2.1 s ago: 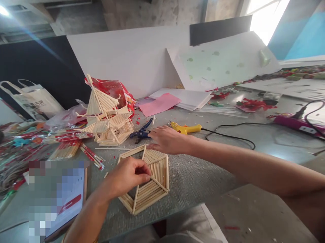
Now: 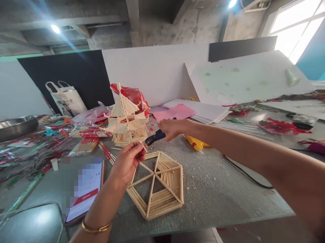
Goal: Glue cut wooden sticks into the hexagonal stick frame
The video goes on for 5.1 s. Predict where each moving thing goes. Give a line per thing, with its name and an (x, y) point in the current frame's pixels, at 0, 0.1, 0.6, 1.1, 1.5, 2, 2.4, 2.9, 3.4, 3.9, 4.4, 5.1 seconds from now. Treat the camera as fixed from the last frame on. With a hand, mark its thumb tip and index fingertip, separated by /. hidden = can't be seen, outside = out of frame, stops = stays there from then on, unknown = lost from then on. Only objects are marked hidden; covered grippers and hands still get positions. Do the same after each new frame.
blue-handled cutting pliers: (159, 134) (159, 133) (178, 143) (173, 150) (174, 148) (174, 149) (173, 148) (163, 141) (159, 139) (157, 131) (158, 133) (157, 139)
short wooden stick piece: (143, 144) (142, 145) (144, 143) (147, 139) (150, 138) (152, 140) (153, 141) (144, 136) (152, 152) (161, 172) (163, 187) hidden
left hand: (146, 147)/(144, 147) (145, 148)/(143, 146) (143, 144)/(139, 144) (147, 143)/(143, 142) (150, 144)/(146, 143) (155, 144)/(150, 143) (154, 144)/(151, 143) (147, 139)/(146, 141) (147, 138)/(147, 141) (160, 171)/(159, 174) (159, 187)/(163, 191) (156, 186)/(157, 197)

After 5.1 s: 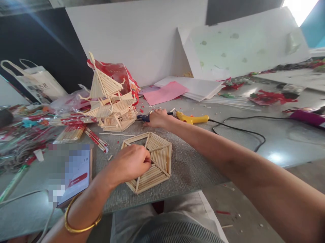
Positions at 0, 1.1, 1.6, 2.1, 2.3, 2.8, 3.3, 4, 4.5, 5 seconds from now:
yellow hot glue gun: (190, 119) (190, 119) (189, 119) (188, 119) (188, 116) (176, 134) (178, 138) (176, 139) (176, 139) (175, 134)
short wooden stick piece: hidden hidden hidden (144, 139) (141, 134) (145, 133) (146, 131) (145, 131) (146, 131) (140, 128)
left hand: (145, 163)/(146, 172) (145, 162)/(148, 169) (149, 159)/(150, 163) (144, 143)/(144, 141) (142, 136)/(144, 134) (142, 132)/(142, 132) (143, 132)/(142, 133) (142, 132)/(142, 133) (142, 132)/(142, 133) (142, 129)/(139, 130)
right hand: (143, 126)/(152, 117) (142, 124)/(150, 117) (143, 113)/(153, 112) (196, 125)/(192, 120) (193, 122)/(190, 118) (177, 134)/(176, 134) (177, 137)/(179, 138) (177, 137)/(179, 140) (177, 138)/(180, 140) (177, 134)/(179, 136)

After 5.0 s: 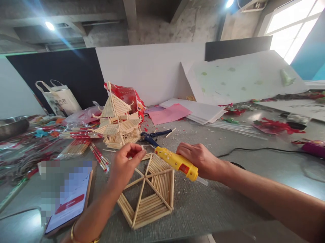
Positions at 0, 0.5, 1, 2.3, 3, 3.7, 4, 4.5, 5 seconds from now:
yellow hot glue gun: (177, 162) (176, 171) (174, 172) (181, 139) stops
short wooden stick piece: (143, 150) (140, 149) (144, 151) (146, 157) (150, 189) (152, 190) stops
left hand: (145, 152)/(142, 152) (140, 146)/(138, 148) (143, 148)/(141, 151) (148, 158)/(146, 159) (147, 190)/(147, 195) (150, 188)/(145, 195) (148, 190)/(143, 197) stops
right hand: (179, 160)/(181, 162) (177, 164)/(177, 166) (176, 165)/(177, 167) (188, 143)/(186, 143) (187, 144)/(188, 143) stops

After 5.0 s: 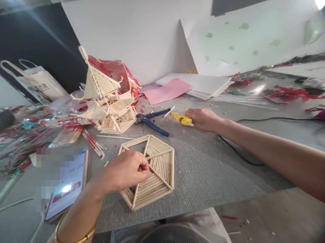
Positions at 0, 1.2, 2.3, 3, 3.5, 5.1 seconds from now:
yellow hot glue gun: (182, 119) (183, 120) (183, 120) (182, 119) (183, 120) (191, 111)
left hand: (147, 172)/(144, 180) (145, 173)/(143, 180) (145, 173)/(143, 180) (145, 173)/(141, 181) (146, 174)/(142, 181) (171, 113)/(167, 114)
right hand: (187, 123)/(188, 121) (186, 125)/(189, 121) (188, 124)/(189, 122) (188, 124)/(189, 122) (187, 125)/(189, 122) (196, 116)/(198, 114)

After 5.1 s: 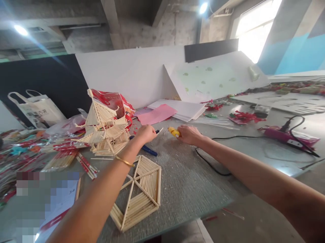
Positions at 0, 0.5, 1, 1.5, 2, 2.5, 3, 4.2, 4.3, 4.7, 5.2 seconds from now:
yellow hot glue gun: (174, 132) (172, 135) (172, 134) (169, 139) (166, 138) (166, 137) (166, 138) (166, 138) (166, 138) (167, 138) (169, 142)
longer wooden stick: (159, 132) (160, 133) (161, 132) (154, 142) (149, 166) (152, 177) (152, 179) (153, 180) (153, 180) (153, 171) (139, 149)
left hand: (157, 134)/(154, 135) (157, 138)/(155, 134) (160, 136)/(159, 132) (143, 150)/(144, 152) (140, 179)/(138, 183) (137, 189)/(139, 192) (136, 189)/(139, 192) (135, 189)/(139, 192) (135, 189)/(138, 192) (139, 183)/(140, 184) (133, 164)/(132, 164)

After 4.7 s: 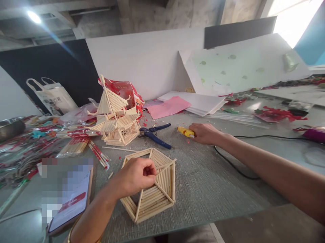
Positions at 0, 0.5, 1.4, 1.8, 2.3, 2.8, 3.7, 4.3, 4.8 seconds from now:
blue-handled cutting pliers: (153, 134) (153, 134) (165, 136) (173, 137) (163, 147) (161, 150) (157, 150) (154, 139) (151, 138)
yellow hot glue gun: (186, 132) (191, 138) stops
longer wooden stick: (166, 167) (152, 142) (132, 133) (121, 124) (137, 131) (139, 132) (141, 135) (141, 131) hidden
left hand: (153, 178)/(154, 179) (148, 158)/(146, 158) (134, 143)/(133, 145) (125, 140)/(125, 140) (134, 146)/(135, 146) (134, 147)/(135, 145) (134, 147)/(133, 141) (134, 143)/(132, 136) (127, 143)/(127, 139)

